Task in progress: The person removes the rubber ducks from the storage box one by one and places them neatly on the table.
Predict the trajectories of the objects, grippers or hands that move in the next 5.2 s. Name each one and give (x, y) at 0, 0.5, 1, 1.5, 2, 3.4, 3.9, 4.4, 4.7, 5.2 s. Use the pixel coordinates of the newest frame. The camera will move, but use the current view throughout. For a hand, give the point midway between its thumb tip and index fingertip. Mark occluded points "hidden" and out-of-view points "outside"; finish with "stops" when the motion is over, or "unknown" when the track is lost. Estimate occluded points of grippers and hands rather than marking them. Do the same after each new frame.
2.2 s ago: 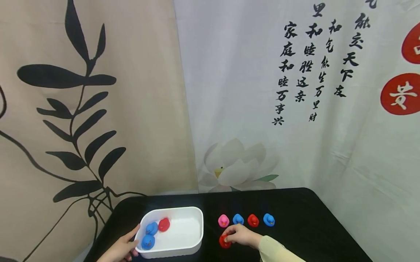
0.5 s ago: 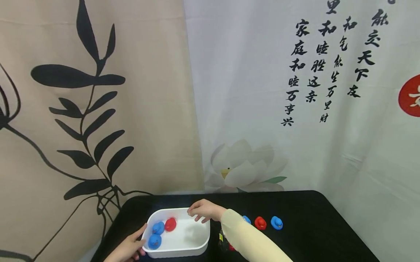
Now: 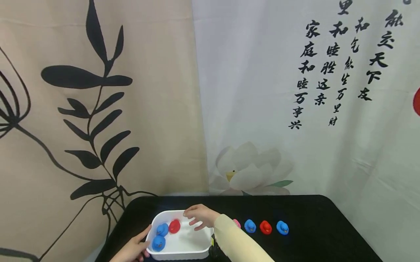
red rubber duck: (175, 226) (175, 226) (175, 226) (174, 227) (174, 228) (179, 226) (185, 222) (195, 218) (204, 217) (228, 212)
right hand: (180, 215) (173, 218) (169, 222) (168, 224) (168, 227) (173, 226) (180, 220) (190, 217) (199, 216) (223, 210)

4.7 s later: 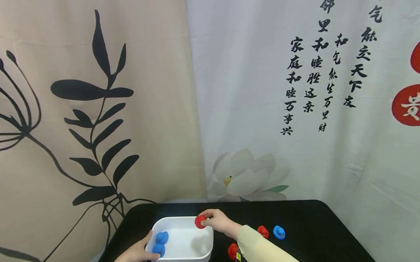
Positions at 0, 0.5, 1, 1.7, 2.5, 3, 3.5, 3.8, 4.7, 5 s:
red rubber duck: (201, 221) (224, 216) (244, 217) (252, 230) (253, 244) (251, 249) stops
right hand: (196, 220) (219, 213) (240, 215) (247, 226) (248, 241) (247, 247) (246, 249) (246, 248) (240, 227) (229, 222)

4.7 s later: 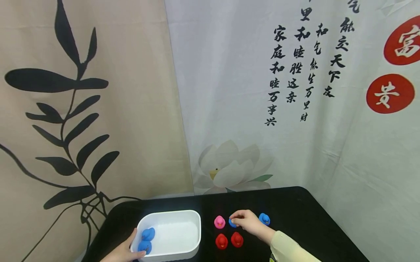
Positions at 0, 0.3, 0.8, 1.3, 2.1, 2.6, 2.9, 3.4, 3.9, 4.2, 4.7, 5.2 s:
blue rubber duck: (144, 247) (144, 247) (144, 247) (144, 247) (144, 247) (144, 247) (144, 247) (144, 248) (144, 249) (145, 247) (148, 239) (156, 234)
right hand: (227, 219) (216, 215) (193, 214) (167, 219) (145, 240) (139, 242) (138, 244) (138, 248) (139, 250) (140, 246) (142, 239) (152, 234)

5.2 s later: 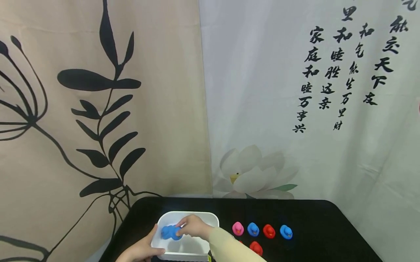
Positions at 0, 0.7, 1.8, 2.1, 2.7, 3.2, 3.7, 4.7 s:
blue rubber duck: (176, 232) (197, 232) (236, 224) (242, 223) (251, 224) (257, 229) (263, 234) (273, 245)
right hand: (172, 232) (194, 231) (232, 222) (239, 222) (247, 223) (253, 227) (259, 232) (268, 242)

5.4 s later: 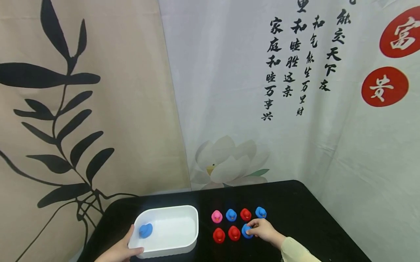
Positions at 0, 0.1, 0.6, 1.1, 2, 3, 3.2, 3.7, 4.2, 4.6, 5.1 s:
right hand: (243, 229) (243, 229) (244, 229) (245, 229) (244, 229) (208, 204) (197, 204) (174, 204) (157, 216) (149, 220) (143, 227)

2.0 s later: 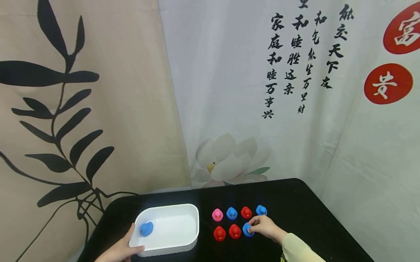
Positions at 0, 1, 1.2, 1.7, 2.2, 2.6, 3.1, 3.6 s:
right hand: (245, 228) (209, 203) (197, 203) (174, 203) (158, 215) (149, 219) (143, 226) (140, 229)

